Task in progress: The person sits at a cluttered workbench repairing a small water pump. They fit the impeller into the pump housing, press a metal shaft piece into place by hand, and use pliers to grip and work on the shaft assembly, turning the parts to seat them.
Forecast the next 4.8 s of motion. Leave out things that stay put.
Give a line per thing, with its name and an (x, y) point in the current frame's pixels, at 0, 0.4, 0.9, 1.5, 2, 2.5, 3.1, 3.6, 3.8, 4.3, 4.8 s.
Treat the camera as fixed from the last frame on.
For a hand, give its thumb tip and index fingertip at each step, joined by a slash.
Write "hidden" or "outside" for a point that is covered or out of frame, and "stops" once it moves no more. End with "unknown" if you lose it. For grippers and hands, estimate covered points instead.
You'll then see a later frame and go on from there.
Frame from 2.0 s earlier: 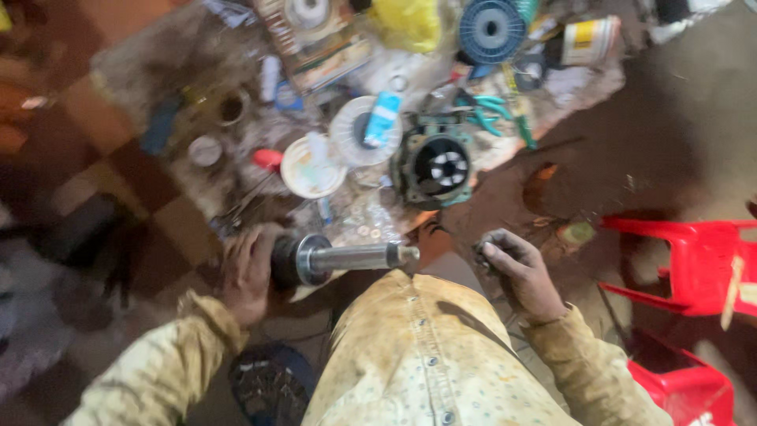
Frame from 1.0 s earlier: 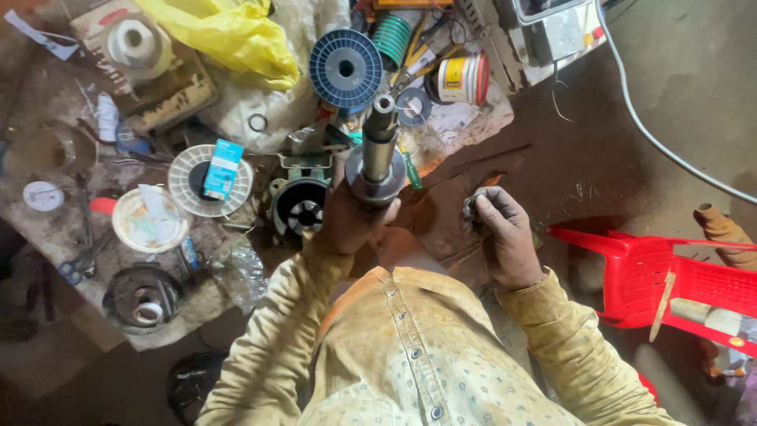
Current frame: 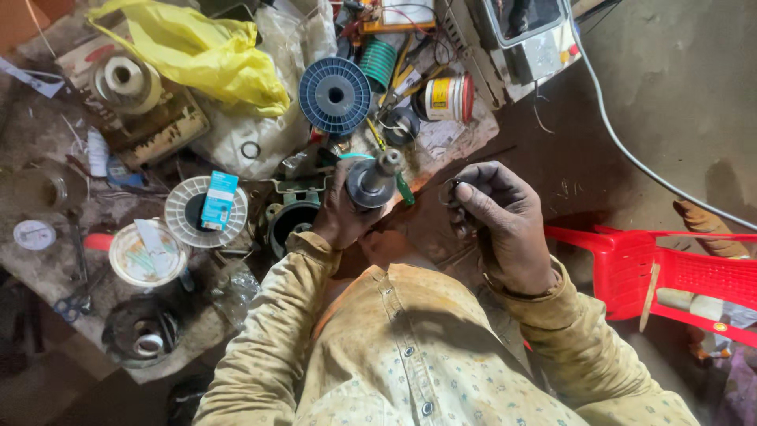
metal pump rotor with shaft: (373, 182) (373, 185) (378, 192) (374, 197) (372, 196) (373, 191) (371, 185) (369, 183) (371, 184) (372, 187) (366, 202)
small metal retaining ring: (451, 193) (445, 183) (418, 184) (399, 193) hidden hidden hidden hidden hidden hidden hidden
left hand: (386, 206)/(364, 161) (385, 212)/(369, 164) (386, 218)/(371, 169) (387, 221)/(370, 173) (385, 217)/(370, 171) (386, 216)/(367, 170) (384, 211)/(365, 166) (381, 211)/(363, 162) (381, 212)/(365, 161) (384, 227)/(359, 153) (386, 226)/(376, 176)
right hand: (465, 190)/(462, 181) (463, 189)/(472, 177) (439, 196)/(433, 180) (424, 208)/(418, 184) (394, 218)/(405, 167) (398, 207)/(400, 165) (396, 189)/(395, 152) (393, 188)/(394, 157) (396, 190)/(396, 159) (402, 191)/(401, 159) (393, 214)/(386, 182)

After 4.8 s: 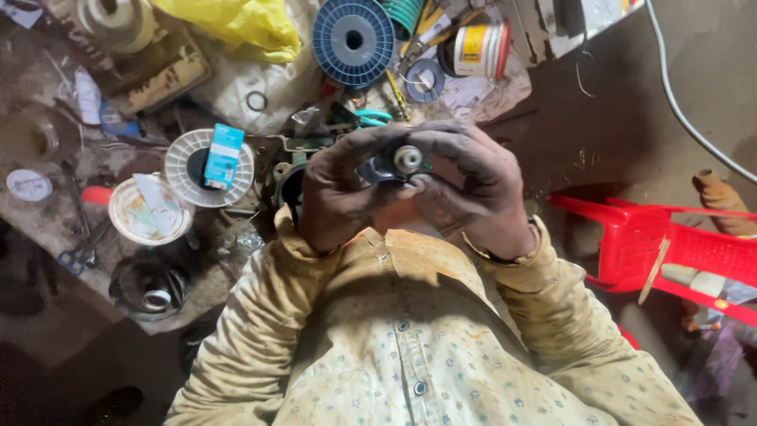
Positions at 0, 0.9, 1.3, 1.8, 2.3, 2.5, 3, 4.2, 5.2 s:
metal pump rotor with shaft: (388, 164) (390, 173) (393, 175) (386, 173) (392, 186) (387, 187) (377, 183) (393, 177) (394, 161)
yellow-handled pliers: (421, 32) (421, 32) (421, 32) (421, 32) (421, 32) (421, 32) (421, 32) (421, 32) (503, 98)
left hand: (409, 193)/(401, 135) (419, 190)/(408, 152) (421, 189)/(412, 154) (395, 189)/(388, 158) (407, 255)/(403, 226) (425, 249)/(419, 217) (438, 242)/(428, 207) (430, 226)/(423, 198) (405, 179)/(390, 149)
right hand: (418, 180)/(413, 142) (441, 166)/(430, 152) (440, 163)/(433, 161) (464, 126)/(466, 121) (401, 146)/(400, 122) (408, 147)/(398, 108) (413, 125)/(410, 111) (470, 36)/(457, 23) (524, 117)/(497, 68)

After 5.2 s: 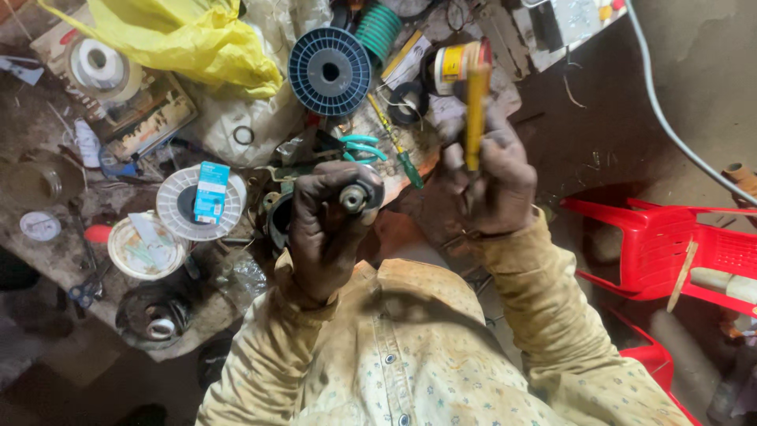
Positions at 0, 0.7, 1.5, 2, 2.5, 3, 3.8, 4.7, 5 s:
metal pump rotor with shaft: (358, 193) (368, 194) (375, 200) (376, 198) (367, 192) (373, 196) (376, 202) (381, 198) (382, 198)
yellow-handled pliers: (474, 118) (545, 164) (527, 195) (518, 195) (500, 212) (510, 200) (516, 210) (511, 216) (509, 214)
left hand: (372, 211)/(353, 182) (384, 210)/(362, 178) (395, 217)/(373, 187) (399, 215)/(377, 185) (389, 208)/(368, 176) (397, 210)/(378, 181) (403, 217)/(383, 187) (366, 208)/(387, 185) (405, 211)/(393, 180)
right hand: (490, 140)/(464, 90) (620, 177)/(691, 73) (531, 235)/(653, 113) (501, 251)/(630, 116) (457, 245)/(630, 108) (527, 297)/(669, 86) (555, 316)/(665, 137) (551, 313)/(625, 165) (548, 309)/(616, 161)

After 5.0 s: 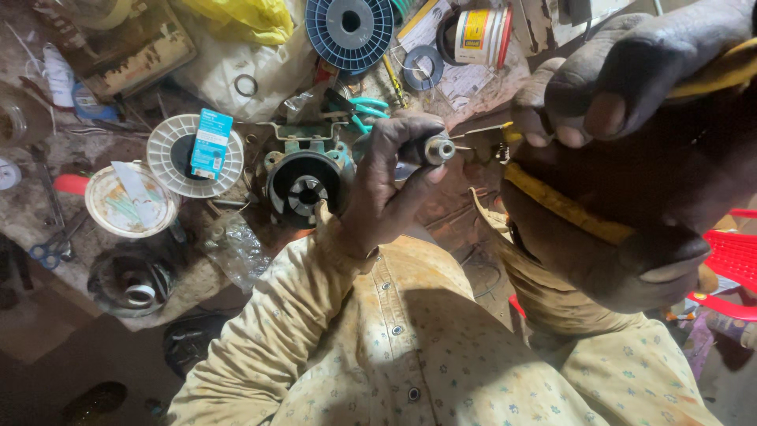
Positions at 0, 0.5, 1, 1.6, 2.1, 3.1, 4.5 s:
metal pump rotor with shaft: (416, 154) (411, 153) (413, 155) (413, 156) (416, 158) (417, 163) (421, 169)
yellow-handled pliers: (580, 163) (581, 163) (577, 163) (567, 165) (561, 165) (554, 170) (503, 170)
left hand: (439, 169)/(430, 135) (455, 168)/(435, 132) (442, 169)/(431, 127) (437, 171)/(427, 127) (440, 172)/(431, 133) (439, 177)/(430, 138) (427, 193)/(416, 153)
right hand: (635, 252)/(716, 104) (641, 251)/(709, 104) (642, 260)/(694, 118) (621, 255)/(658, 126) (611, 261)/(633, 138) (607, 262)/(606, 149) (482, 166)/(531, 143)

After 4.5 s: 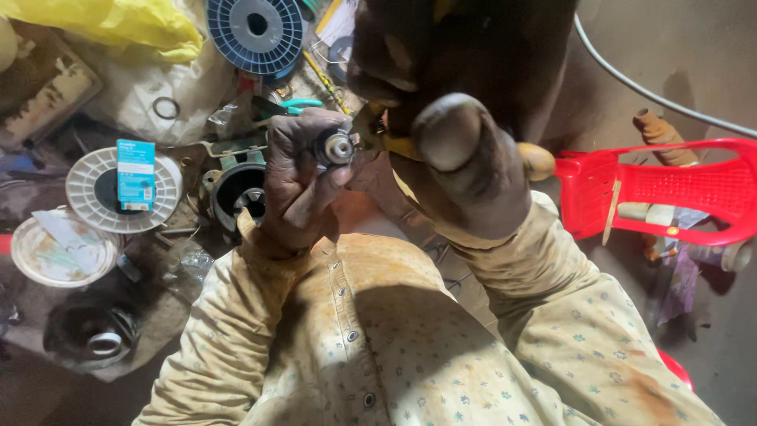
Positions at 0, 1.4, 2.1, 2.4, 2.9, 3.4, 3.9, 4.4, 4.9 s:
metal pump rotor with shaft: (335, 149) (342, 155) (328, 156) (341, 156) (338, 169) (322, 173) (328, 162) (333, 151) (370, 134)
yellow-handled pliers: (408, 133) (449, 127) (436, 135) (417, 145) (467, 166) (447, 177) (410, 169) (437, 143) (427, 143)
left hand: (346, 171)/(327, 134) (353, 171)/(333, 139) (339, 175)/(332, 138) (346, 180)/(339, 143) (340, 190)/(330, 153) (334, 194)/(327, 153) (327, 181)/(322, 152) (342, 174)/(329, 130) (388, 153)/(380, 111)
right hand: (391, 134)/(424, 100) (360, 103)/(368, 52) (433, 95)/(454, 50) (413, 120)/(424, 80) (385, 153)/(380, 127) (357, 164)/(345, 147) (362, 130)/(353, 111) (396, 122)/(383, 103) (396, 129)/(381, 113)

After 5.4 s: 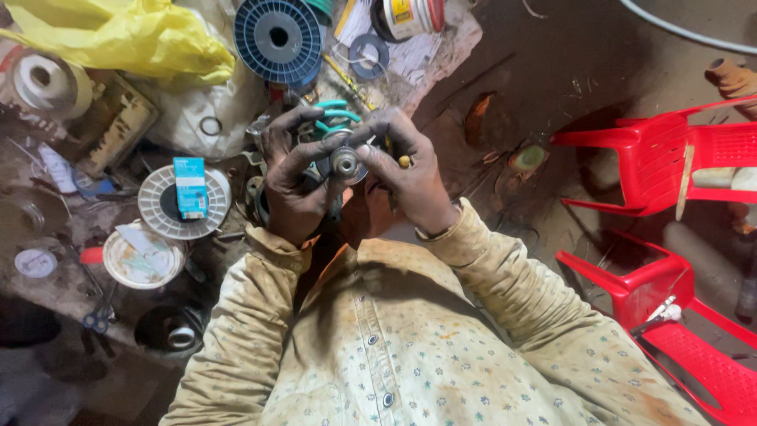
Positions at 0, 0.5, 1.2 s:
metal pump rotor with shaft: (339, 162) (343, 184) (342, 159)
yellow-handled pliers: (396, 160) (396, 183) (387, 167)
left hand: (358, 164)/(343, 135) (351, 199)/(349, 163) (328, 159)/(339, 146)
right hand: (359, 149)/(354, 140) (359, 179)/(356, 158) (359, 153)/(350, 136)

